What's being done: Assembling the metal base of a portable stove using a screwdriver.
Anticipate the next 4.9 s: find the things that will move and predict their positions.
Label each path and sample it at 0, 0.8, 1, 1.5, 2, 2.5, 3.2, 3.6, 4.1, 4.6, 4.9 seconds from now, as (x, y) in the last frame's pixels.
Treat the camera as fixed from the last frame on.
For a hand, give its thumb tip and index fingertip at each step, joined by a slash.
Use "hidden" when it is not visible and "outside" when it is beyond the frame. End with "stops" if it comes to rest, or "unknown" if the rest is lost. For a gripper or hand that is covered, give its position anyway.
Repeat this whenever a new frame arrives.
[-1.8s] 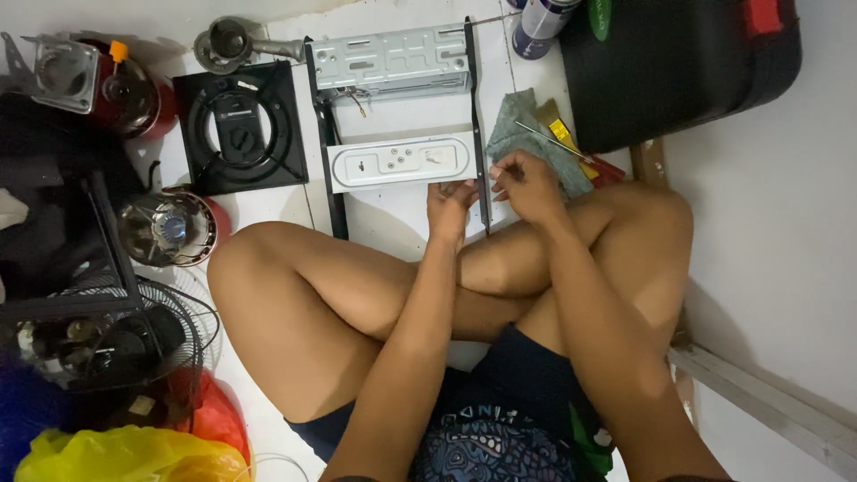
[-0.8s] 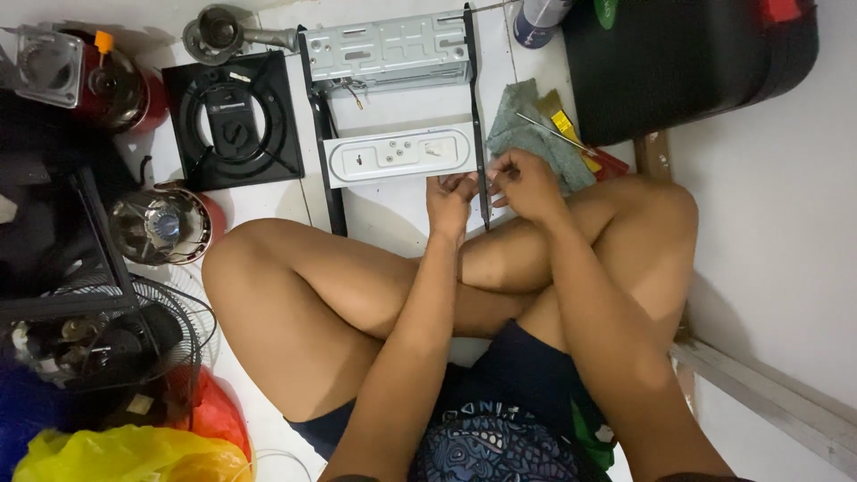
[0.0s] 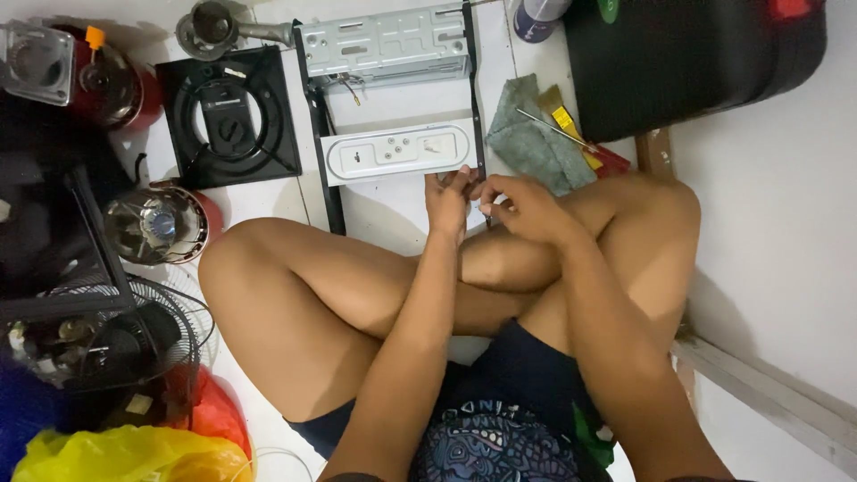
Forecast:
right hand: (483, 207)/(485, 203) (487, 220)/(491, 218) (487, 221)/(492, 219) (487, 219)/(492, 219) (487, 220)/(491, 218) (487, 220)/(490, 219) (487, 221)/(491, 219) (485, 221)/(488, 219) (500, 177)/(500, 177) (488, 163)/(491, 165) (490, 163)/(491, 165)

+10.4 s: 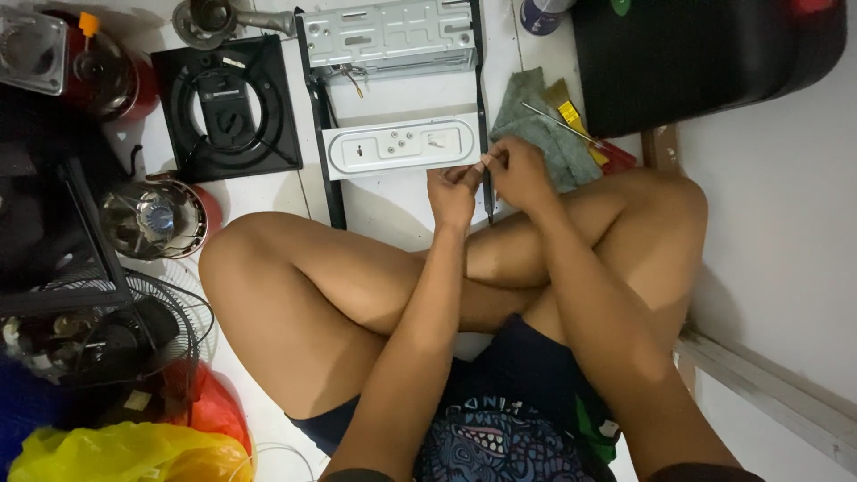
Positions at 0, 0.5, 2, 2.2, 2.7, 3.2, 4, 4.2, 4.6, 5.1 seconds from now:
red-handled screwdriver: (581, 134) (581, 134) hidden (583, 158) (585, 141) (543, 151) (542, 154) (542, 152) (530, 157) (513, 150)
right hand: (493, 155)/(495, 156) (489, 161)/(493, 158) (594, 152)/(592, 155) (578, 164)/(582, 156) (591, 133)/(595, 127) (563, 146)/(561, 130) (560, 144)/(558, 132) (559, 144)/(561, 130) (516, 154)/(536, 141) (527, 154)/(522, 132)

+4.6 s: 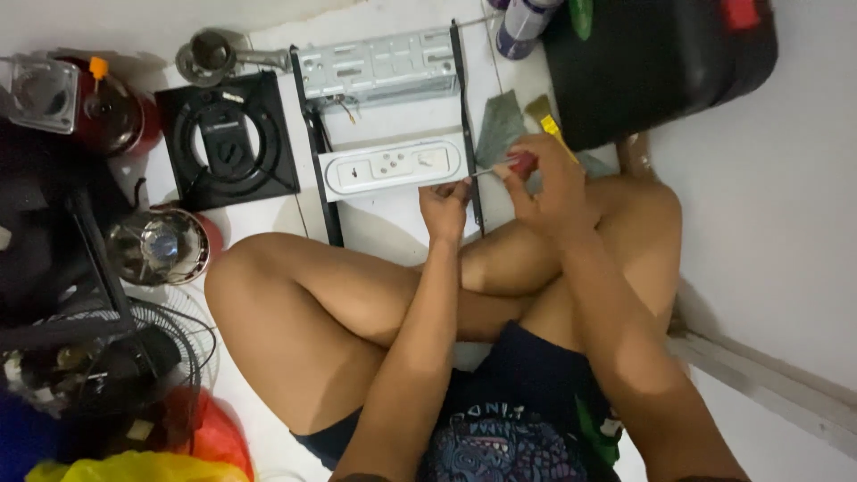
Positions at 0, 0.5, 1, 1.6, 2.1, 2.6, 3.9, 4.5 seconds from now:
red-handled screwdriver: (506, 166) (493, 160) (498, 173) (488, 176) (479, 177) (478, 178) (492, 171) (486, 173)
left hand: (465, 179)/(442, 170) (475, 178)/(446, 164) (475, 178)/(446, 162) (475, 178)/(450, 162) (478, 180)/(451, 165) (475, 175)/(452, 168) (481, 180)/(473, 179) (478, 181)/(474, 179)
right hand: (494, 165)/(512, 152) (505, 164)/(499, 144) (499, 182)/(516, 167) (483, 178)/(501, 165) (482, 174)/(486, 158) (483, 162)/(497, 174) (508, 174)/(505, 164) (482, 165)/(502, 161)

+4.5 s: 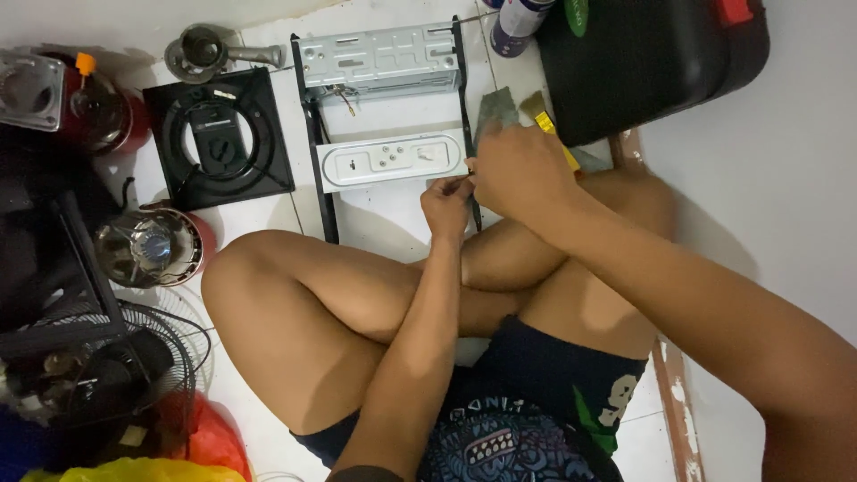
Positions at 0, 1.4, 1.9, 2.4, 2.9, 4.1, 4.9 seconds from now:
red-handled screwdriver: (482, 169) (492, 163) (485, 166) (495, 164) (495, 160) (496, 158) (539, 145)
right hand: (478, 161)/(498, 157) (504, 166)/(501, 151) (491, 165)/(501, 157) (494, 170)/(504, 158) (499, 151)/(512, 131) (517, 168)/(506, 147) (550, 133)/(571, 131)

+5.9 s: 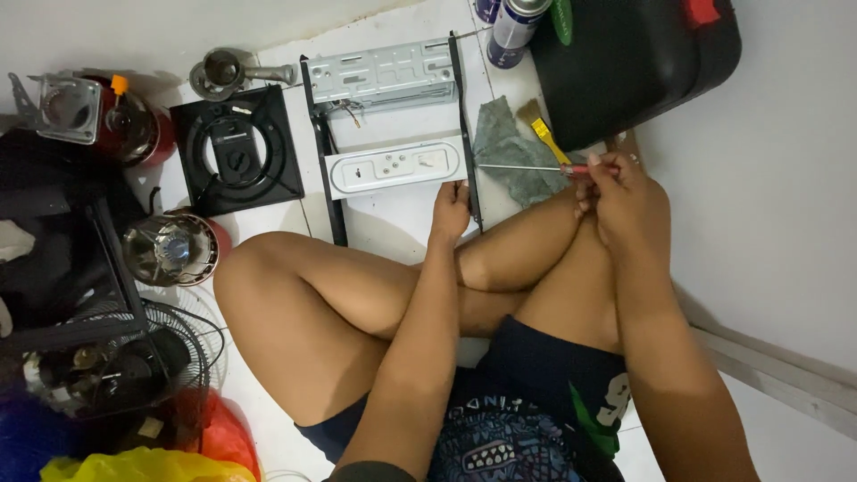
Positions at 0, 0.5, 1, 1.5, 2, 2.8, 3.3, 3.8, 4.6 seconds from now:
red-handled screwdriver: (552, 169) (554, 163) (522, 148) (500, 165) (495, 154) (494, 156) (477, 114) (472, 109) (507, 132)
left hand: (465, 185)/(469, 180) (462, 189)/(463, 186) (280, 107)/(282, 103) (268, 150)/(263, 151) (254, 152)/(257, 160) (255, 139)/(264, 149) (280, 118)/(286, 125) (280, 116)/(289, 125) (367, 147)/(367, 150)
right hand: (580, 156)/(576, 171) (598, 152)/(589, 162) (535, 179)/(532, 159) (492, 181)/(496, 180) (472, 164)/(470, 168) (475, 162)/(476, 165) (462, 126)/(466, 131) (461, 121)/(466, 127) (519, 156)/(532, 138)

